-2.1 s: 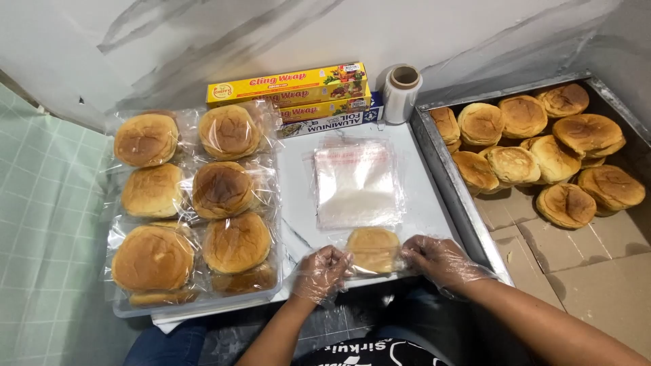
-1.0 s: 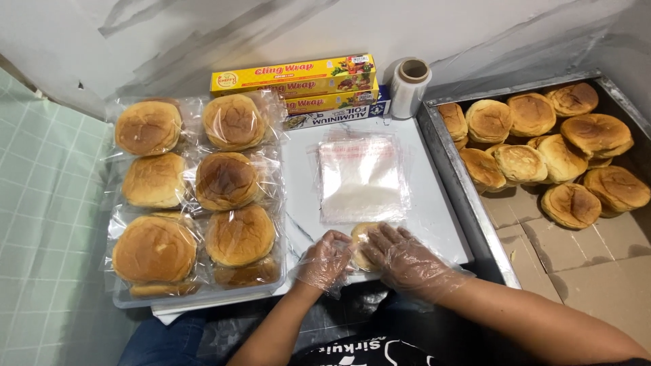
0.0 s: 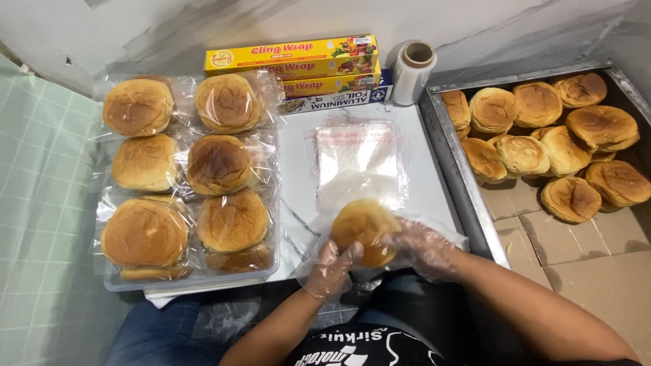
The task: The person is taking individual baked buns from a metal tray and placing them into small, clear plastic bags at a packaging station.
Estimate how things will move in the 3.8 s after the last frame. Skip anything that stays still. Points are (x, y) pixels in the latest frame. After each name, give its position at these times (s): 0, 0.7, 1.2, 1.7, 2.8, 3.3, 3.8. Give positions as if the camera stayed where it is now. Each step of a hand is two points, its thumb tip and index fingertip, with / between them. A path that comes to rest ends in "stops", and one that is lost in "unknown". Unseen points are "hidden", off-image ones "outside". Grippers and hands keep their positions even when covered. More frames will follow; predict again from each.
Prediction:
golden bun in clear bag: (364, 233) (369, 261) (362, 269) (192, 245) (136, 171) stops
left hand: (365, 237)/(371, 225) (374, 262)/(368, 252) (363, 265)/(362, 251) (166, 278)/(182, 251) (138, 199)/(44, 213) (337, 283)/(326, 280) (377, 209)/(362, 172)
right hand: (384, 224)/(386, 225) (380, 235)/(372, 219) (390, 216)/(381, 205) (410, 192)/(392, 188) (378, 225)/(372, 216) (374, 260)/(363, 252) (383, 245)/(380, 243)

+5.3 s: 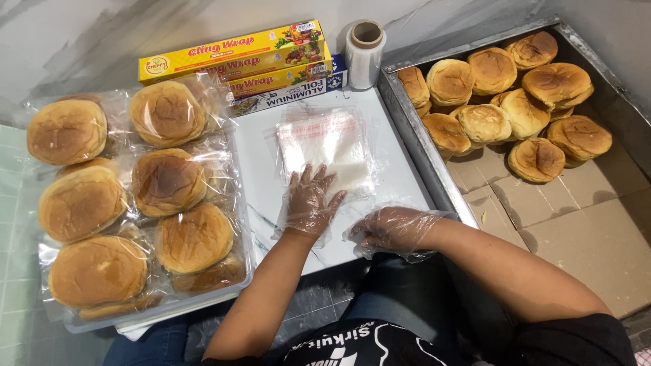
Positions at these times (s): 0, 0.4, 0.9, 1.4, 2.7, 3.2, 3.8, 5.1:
clear plastic bag: hidden hidden (326, 158) (332, 160) (352, 194) (359, 219) (375, 244) (368, 214)
left hand: (347, 193)/(336, 177) (346, 189)/(336, 178) (332, 187)/(332, 178) (341, 193)/(346, 183) (329, 182)/(328, 182) (325, 190)/(325, 197) (332, 189)/(330, 196) (338, 211)/(351, 193)
right hand: (361, 242)/(357, 236) (361, 243)/(355, 236) (360, 242)/(355, 236) (401, 142)/(369, 153) (389, 179)/(374, 158) (378, 181)/(374, 182) (381, 184)/(387, 195) (352, 236)/(353, 210)

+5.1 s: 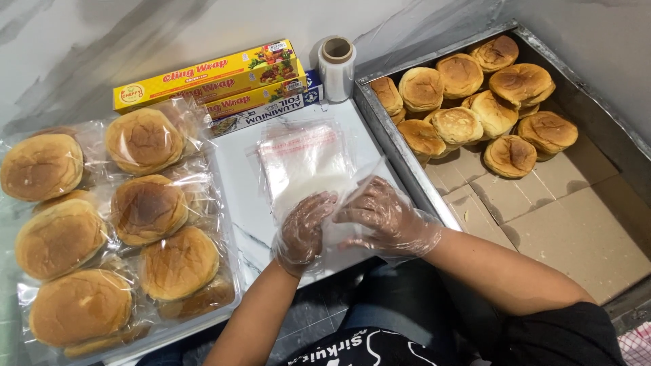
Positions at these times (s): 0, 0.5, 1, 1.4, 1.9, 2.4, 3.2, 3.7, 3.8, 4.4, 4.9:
left hand: (322, 221)/(333, 202) (346, 253)/(314, 199) (335, 223)/(337, 211) (351, 246)/(359, 232) (344, 232)/(353, 208) (341, 231)/(349, 210) (320, 226)/(329, 199) (310, 225)/(325, 202) (309, 226)/(326, 205) stops
right hand: (336, 244)/(335, 219) (347, 214)/(332, 209) (340, 232)/(329, 222) (337, 228)/(321, 203) (337, 251)/(324, 218) (341, 233)/(333, 215) (334, 244)/(324, 224) (362, 131)/(353, 122) (352, 123)/(342, 119) (328, 103)/(329, 108) (328, 92)/(328, 92)

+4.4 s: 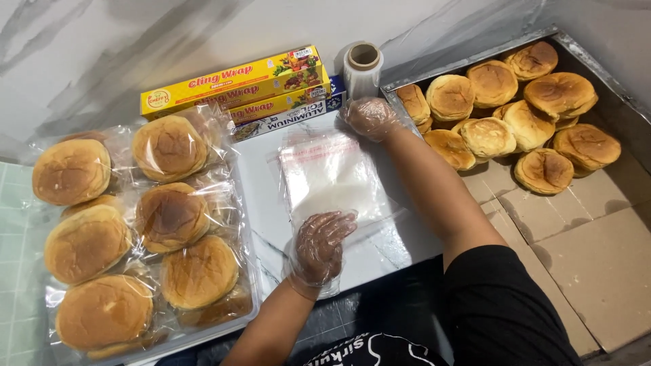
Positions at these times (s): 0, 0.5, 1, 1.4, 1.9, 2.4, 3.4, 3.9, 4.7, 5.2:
clear plastic bag: (370, 244) (373, 243) (374, 244) (373, 243) (374, 244) (374, 244) (374, 244) (377, 241) (383, 229) (382, 228)
small white paper scrap: hidden (353, 102) (353, 95) (355, 92) (340, 93) stops
left hand: (338, 242)/(356, 224) (338, 245)/(354, 224) (337, 244)/(355, 223) (335, 237)/(351, 223) (337, 245)/(355, 225) (338, 245)/(355, 225) (338, 244)/(354, 226) (338, 233)/(352, 219) (342, 231)/(353, 212) (341, 230)/(349, 210)
right hand: (353, 110)/(353, 114) (354, 100)/(354, 99) (362, 92)/(363, 90) (366, 85)/(360, 76) (351, 95)/(345, 89) (342, 110)/(334, 100) (355, 120)/(338, 113) (446, 20)/(453, 13) (569, 177)/(591, 191) (540, 179)/(572, 191)

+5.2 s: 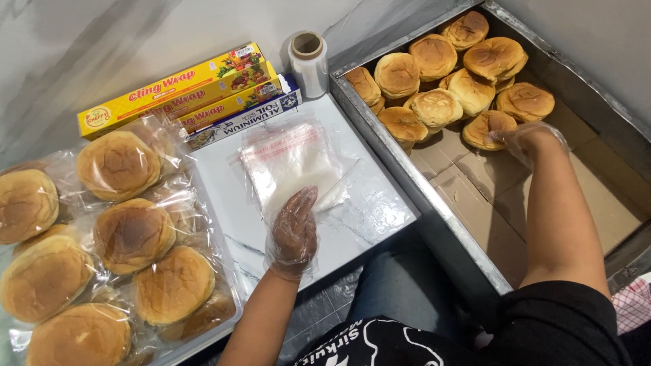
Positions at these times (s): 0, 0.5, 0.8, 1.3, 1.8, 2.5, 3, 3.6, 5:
creased brown bun: (489, 130) (489, 121) (383, 219) (354, 211) (339, 193) (334, 192) (332, 206) (328, 217) (303, 230)
clear plastic bag: (346, 204) (345, 201) (340, 201) (339, 208) (338, 203) (335, 199) (327, 211) (326, 220) (306, 237)
left hand: (307, 213)/(312, 192) (306, 210)/(308, 189) (305, 211)/(309, 189) (317, 227)/(325, 198) (335, 233)/(343, 204) (369, 227)/(377, 197) (335, 226)/(316, 210) (308, 228)/(266, 205) (269, 237)/(287, 217)
right hand: (487, 135)/(517, 141) (500, 132)/(492, 114) (408, 205)/(398, 195) (365, 213)/(360, 204) (359, 204)/(352, 185) (360, 202)/(354, 188) (362, 214)/(358, 200) (358, 219)/(350, 207) (357, 249)/(337, 208)

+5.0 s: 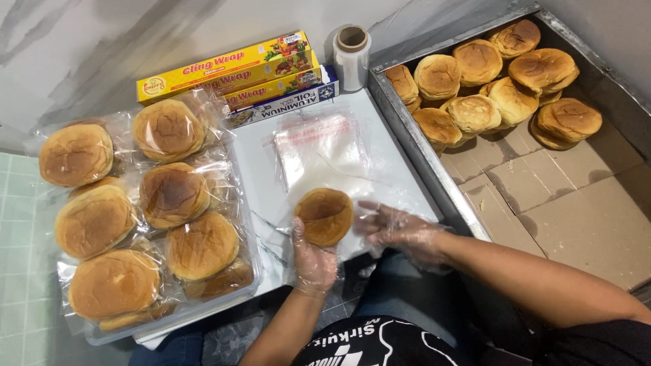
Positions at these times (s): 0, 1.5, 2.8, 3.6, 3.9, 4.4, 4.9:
creased brown bun: (323, 217) (343, 215) (345, 233) (345, 235) (347, 235) (341, 233) (337, 235)
clear plastic bag: (325, 224) (343, 220) (343, 235) (344, 236) (346, 236) (341, 235) (338, 237)
left hand: (290, 218)/(309, 203) (305, 225)/(310, 223) (323, 253)/(321, 265) (320, 257)/(313, 261) (320, 257)/(331, 242) (319, 261)/(325, 255) (316, 259)/(323, 250)
right hand: (374, 241)/(360, 200) (379, 219)/(373, 216) (376, 236)/(377, 240) (374, 236)/(383, 239) (372, 234)/(384, 228) (353, 278)/(335, 248) (350, 264)/(328, 228)

